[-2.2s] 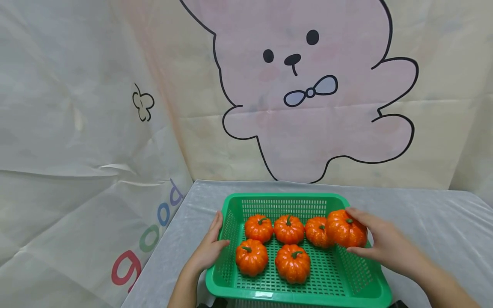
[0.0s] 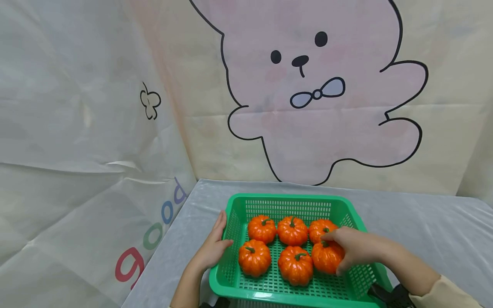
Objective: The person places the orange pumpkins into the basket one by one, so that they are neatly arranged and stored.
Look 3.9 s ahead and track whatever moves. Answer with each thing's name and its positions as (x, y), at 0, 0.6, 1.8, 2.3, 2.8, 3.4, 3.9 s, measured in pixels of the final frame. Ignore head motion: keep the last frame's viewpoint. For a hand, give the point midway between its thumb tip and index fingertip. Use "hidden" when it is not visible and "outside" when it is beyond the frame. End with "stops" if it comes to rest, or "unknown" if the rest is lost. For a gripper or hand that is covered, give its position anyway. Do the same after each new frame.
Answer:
orange pumpkin: (328, 258) (332, 266) (336, 275) (337, 279) stops
right hand: (333, 260) (337, 268) (345, 276) (345, 276) (345, 275) (344, 268) unknown

